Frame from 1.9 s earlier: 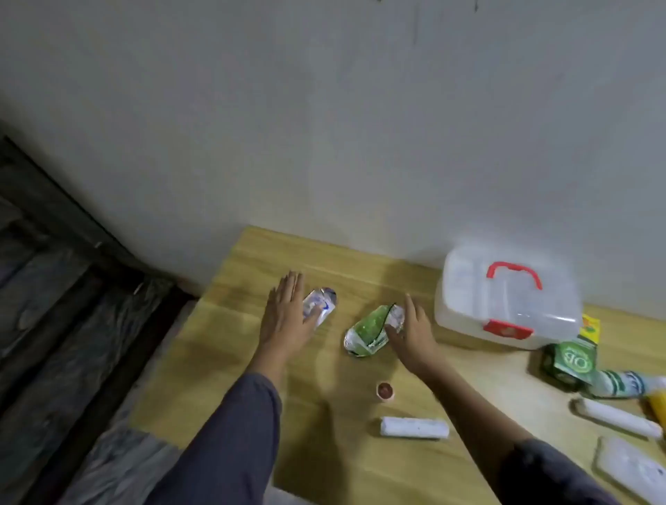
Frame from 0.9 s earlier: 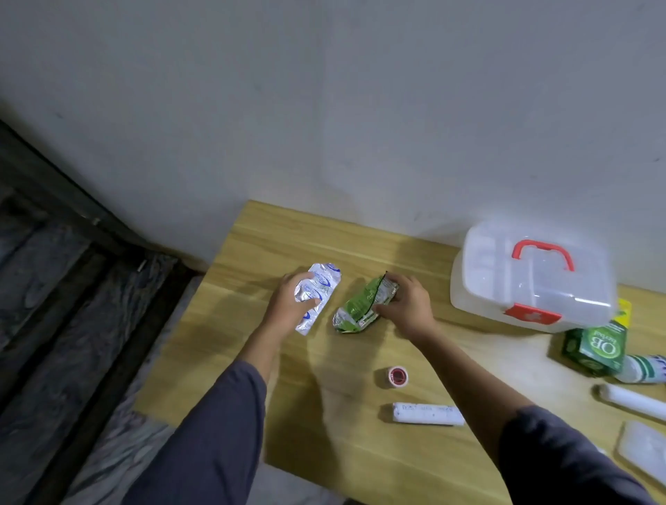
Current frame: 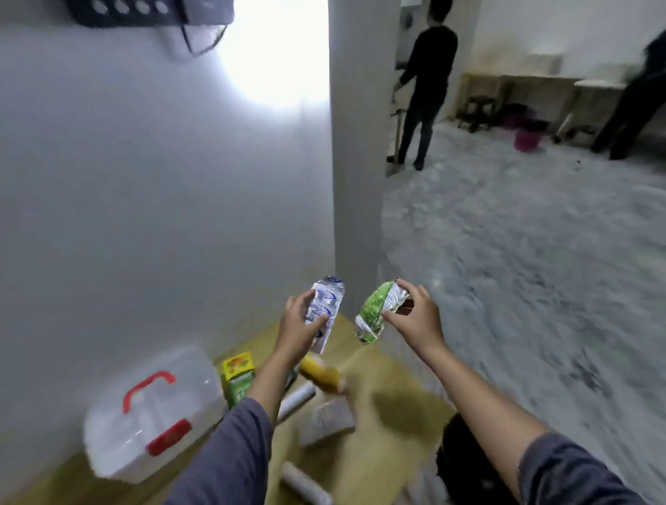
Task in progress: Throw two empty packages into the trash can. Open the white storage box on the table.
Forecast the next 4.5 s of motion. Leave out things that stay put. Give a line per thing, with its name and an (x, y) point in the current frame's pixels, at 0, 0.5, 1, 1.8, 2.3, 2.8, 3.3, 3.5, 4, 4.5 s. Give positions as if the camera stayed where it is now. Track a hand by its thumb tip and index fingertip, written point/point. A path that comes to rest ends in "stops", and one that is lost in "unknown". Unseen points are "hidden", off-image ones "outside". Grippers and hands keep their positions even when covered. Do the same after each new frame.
white and blue empty wrapper: (325, 310) (501, 354) (500, 403) (506, 406) hidden hidden hidden hidden hidden hidden
green foil empty wrapper: (380, 310) (550, 389) (535, 442) hidden hidden hidden hidden hidden hidden hidden
left hand: (322, 318)/(311, 295) (493, 364)/(484, 346) (499, 412)/(491, 392) (415, 306)/(399, 280) (190, 365)/(167, 333) (137, 461)/(111, 413) (138, 461)/(108, 415) (142, 454)/(86, 423) (136, 459)/(93, 451) (140, 468)/(83, 460)
right hand: (378, 316)/(388, 285) (548, 396)/(560, 376) (537, 440)/(546, 426) (457, 312)/(466, 289) (243, 346)/(244, 309) (192, 453)/(167, 399) (183, 446)/(168, 428) (177, 438)/(167, 426) (167, 425)/(156, 415) (122, 388)/(119, 375)

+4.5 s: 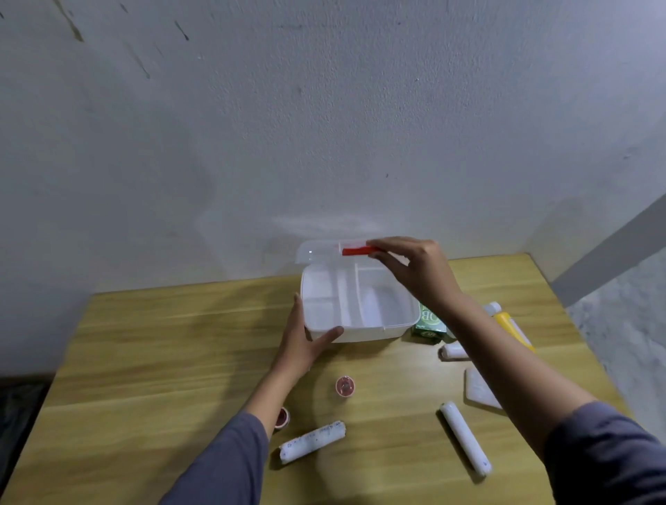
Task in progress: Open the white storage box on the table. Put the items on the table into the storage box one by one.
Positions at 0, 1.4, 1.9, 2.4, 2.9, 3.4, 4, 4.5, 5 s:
white first aid storage box with red handle: (359, 297) (356, 310) (355, 310) (352, 310) (357, 311) (358, 310) (356, 310) (352, 308) (350, 307)
green and yellow medicine carton: (431, 322) (429, 298) (450, 276) (386, 299) (379, 308) (375, 320) (369, 306) (379, 318) (379, 318)
left hand: (346, 328)/(298, 289) (342, 339)/(296, 295) stops
right hand: (371, 256)/(368, 242) (412, 294)/(439, 280) (439, 269)/(458, 264) (379, 311)/(382, 275) (370, 322)/(378, 286) (382, 337)/(372, 298) (368, 318)/(363, 295) (463, 341)/(467, 328) (469, 394)/(480, 358)

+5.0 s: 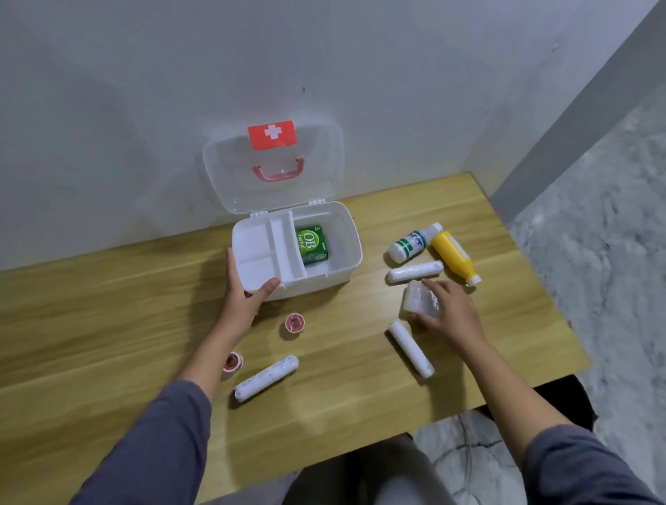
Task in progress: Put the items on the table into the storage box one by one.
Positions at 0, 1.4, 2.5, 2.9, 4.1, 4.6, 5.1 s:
flat white gauze packet: (425, 300) (310, 236) (303, 239) stops
yellow bottle with white cap: (454, 256) (454, 256) (449, 241) (456, 245) (316, 263) stops
right hand: (413, 312)/(423, 278) (315, 252)/(308, 223) (424, 230)/(437, 220) (447, 250)/(460, 239) (314, 277)/(318, 255) (317, 263)/(315, 257) (345, 219)/(347, 210)

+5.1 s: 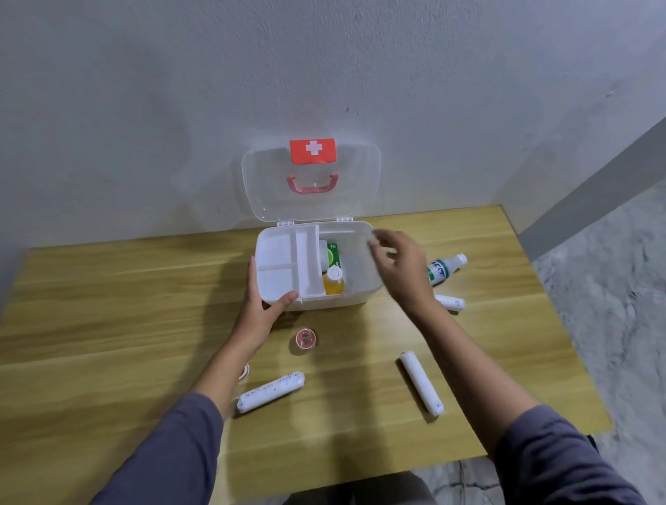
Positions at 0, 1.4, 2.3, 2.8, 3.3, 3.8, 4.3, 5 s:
white bottle with green label: (442, 270) (359, 266) (361, 277) stops
long white bandage roll: (447, 302) (447, 302) (447, 302) (426, 288) (423, 231) (377, 197) (375, 230) (364, 241)
long white bandage roll: (421, 383) (421, 383) (421, 383) (425, 311) (422, 250) (369, 225) (364, 243) (343, 250)
right hand: (371, 241)/(373, 233) (349, 278)/(355, 249) (390, 358)/(410, 326) (415, 315)/(434, 286) (412, 254)/(417, 234) (357, 224)/(370, 201) (357, 251)/(367, 229) (377, 244)/(371, 224)

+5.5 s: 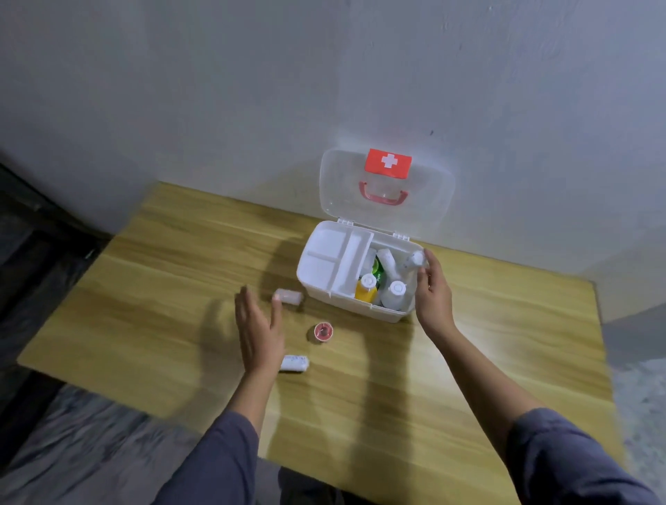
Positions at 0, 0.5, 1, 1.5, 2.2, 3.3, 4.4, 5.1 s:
small red and white tape roll: (323, 331) (323, 331) (341, 335) (317, 326) (339, 239) (328, 237) stops
long white bandage roll with blue print: (289, 363) (289, 363) (289, 363) (289, 363) (289, 363) (289, 363) (278, 310) (322, 264)
left hand: (276, 296)/(244, 285) (344, 327)/(304, 307) (351, 354)/(335, 335) (325, 331)/(312, 314) (347, 247)/(343, 228) (323, 244)/(323, 225) (300, 317)/(290, 297) (337, 273)/(325, 247)

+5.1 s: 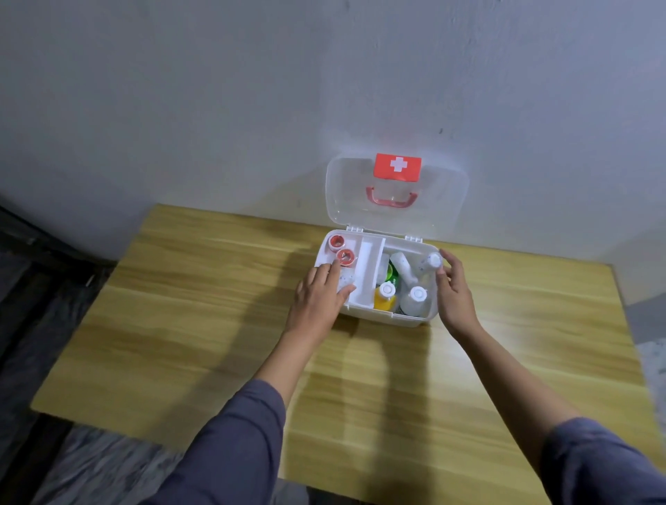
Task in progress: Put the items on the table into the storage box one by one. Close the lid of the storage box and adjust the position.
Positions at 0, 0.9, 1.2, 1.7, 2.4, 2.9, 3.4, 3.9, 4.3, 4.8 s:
white first aid storage box with red handle: (379, 277) (376, 275) (375, 275) (377, 274) (376, 274) (386, 272) (386, 270) (387, 268) (388, 261) (392, 250)
yellow bottle with white cap: (385, 297) (385, 297) (385, 297) (385, 297) (385, 297) (385, 297) (385, 297) (385, 297) (398, 280) (405, 262)
white bottle with green label: (414, 301) (414, 301) (414, 301) (414, 301) (414, 301) (414, 301) (420, 294) (425, 287) (429, 282) (435, 265)
long white bandage roll: (404, 269) (404, 269) (404, 269) (404, 269) (404, 269) (404, 269) (408, 266) (412, 264) (415, 262) (421, 246)
small red and white tape roll: (346, 257) (346, 257) (346, 257) (346, 257) (346, 257) (346, 257) (346, 257) (346, 257) (355, 242) (363, 229)
small red and white tape roll: (336, 242) (336, 242) (336, 242) (336, 242) (336, 242) (336, 242) (336, 242) (336, 242) (347, 228) (354, 217)
long white bandage roll with blue print: (338, 278) (372, 255) (371, 253) (365, 266) (365, 266) (365, 266) (365, 266) (365, 266) (377, 259) (385, 244)
short white bandage roll: hidden (332, 269) (332, 269) (332, 269) (332, 269) (332, 269) (332, 269) (332, 269) (345, 262) (354, 247)
left hand: (353, 284)/(337, 258) (375, 260)/(361, 236) (376, 260)/(368, 240) (344, 297)/(315, 255) (354, 298)/(324, 253) (360, 299)/(334, 257) (357, 292)/(325, 255) (358, 289)/(324, 253) (372, 281)/(342, 227) (377, 269)/(350, 216)
right hand: (439, 265)/(438, 248) (439, 265)/(437, 248) (438, 266)/(437, 248) (429, 204)/(440, 177) (394, 235)/(396, 224) (388, 322)/(384, 307) (384, 303)/(406, 265) (385, 297)/(403, 264) (412, 279)/(459, 253) (413, 261)/(450, 236)

